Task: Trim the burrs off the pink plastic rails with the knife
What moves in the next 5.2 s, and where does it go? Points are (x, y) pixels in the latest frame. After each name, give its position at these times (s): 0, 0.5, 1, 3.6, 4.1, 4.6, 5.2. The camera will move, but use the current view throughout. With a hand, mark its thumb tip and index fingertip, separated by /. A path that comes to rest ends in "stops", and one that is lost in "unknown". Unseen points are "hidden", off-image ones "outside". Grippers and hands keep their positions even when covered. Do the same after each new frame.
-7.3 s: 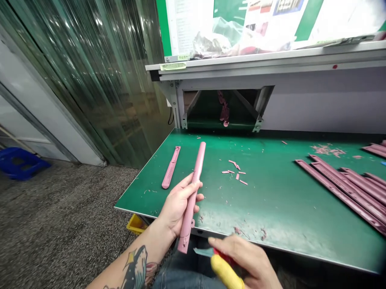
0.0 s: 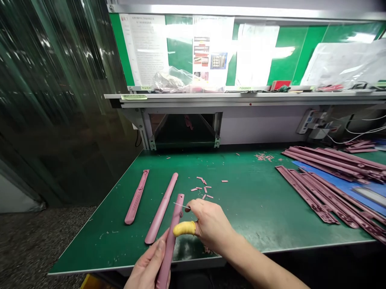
red-handled trimming knife: (189, 209) (179, 252) (181, 252) (189, 205) (188, 209) (184, 214) outside
pink plastic rail with large hinge tabs: hidden (164, 274) (155, 249) (172, 235) hidden hidden (113, 239)
right hand: (177, 229)/(189, 217) (165, 269)/(182, 261) (177, 266)/(172, 249) (179, 207)/(183, 223) (180, 212)/(185, 231) (186, 219)/(183, 226) outside

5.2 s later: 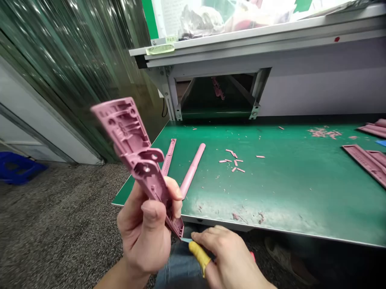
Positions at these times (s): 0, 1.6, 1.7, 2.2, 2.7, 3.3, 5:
red-handled trimming knife: (198, 244) (214, 225) (215, 224) (225, 226) (221, 219) (254, 211) hidden
pink plastic rail with large hinge tabs: (152, 181) (161, 179) (160, 177) (171, 200) (180, 222) (179, 210) (179, 204)
left hand: (165, 200)/(174, 192) (169, 210)/(204, 213) (169, 210)/(204, 214) unknown
right hand: (201, 253)/(186, 244) (206, 234)/(222, 232) (206, 230)/(223, 231) (227, 233)/(228, 231) (218, 225)/(222, 219) (238, 220)/(233, 226) unknown

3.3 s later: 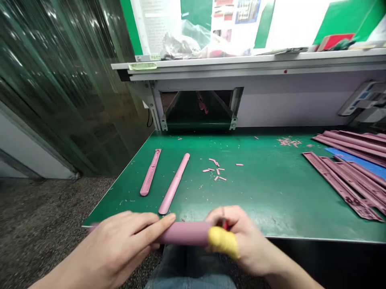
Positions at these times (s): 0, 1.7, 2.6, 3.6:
red-handled trimming knife: (225, 225) hidden (273, 273) (316, 202)
pink plastic rail with large hinge tabs: (154, 232) (163, 217) (217, 214) (311, 180)
pink plastic rail with small hinge tabs: (176, 182) (176, 182) (176, 182) (194, 193)
left hand: (147, 248)/(174, 227) (167, 186)/(170, 180) (244, 202)/(220, 178) (206, 175)/(206, 176)

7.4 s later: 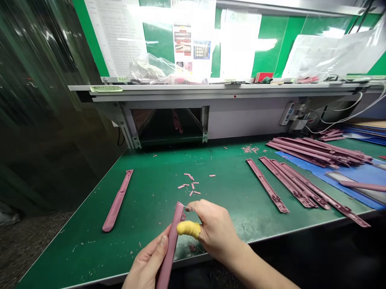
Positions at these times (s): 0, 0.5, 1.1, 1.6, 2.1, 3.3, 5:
red-handled trimming knife: (191, 210) (185, 230) (193, 245) (186, 218) (180, 282) hidden (199, 237)
pink plastic rail with small hinge tabs: (169, 250) (170, 255) (156, 233) (170, 266) (150, 251) (117, 236) (112, 261)
left hand: (173, 234)/(179, 227) (176, 223)/(180, 217) (166, 204)/(166, 197) (178, 235)/(178, 219) (159, 203)/(160, 194) (120, 255)/(139, 224) (154, 268)/(170, 236)
right hand: (182, 223)/(187, 215) (175, 243)/(192, 243) (182, 274)/(182, 248) (176, 239)/(194, 227) outside/(170, 286) unknown

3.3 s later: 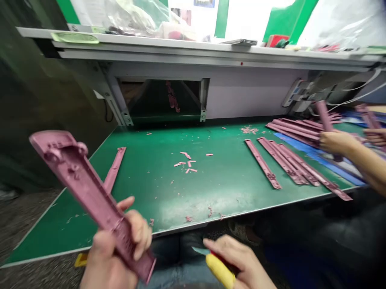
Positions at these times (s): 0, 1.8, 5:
red-handled trimming knife: hidden (198, 210) (224, 188)
pink plastic rail with small hinge tabs: (103, 210) (98, 236) (196, 166)
left hand: (106, 230)/(130, 198) (148, 240)/(166, 209) (185, 180)/(180, 172)

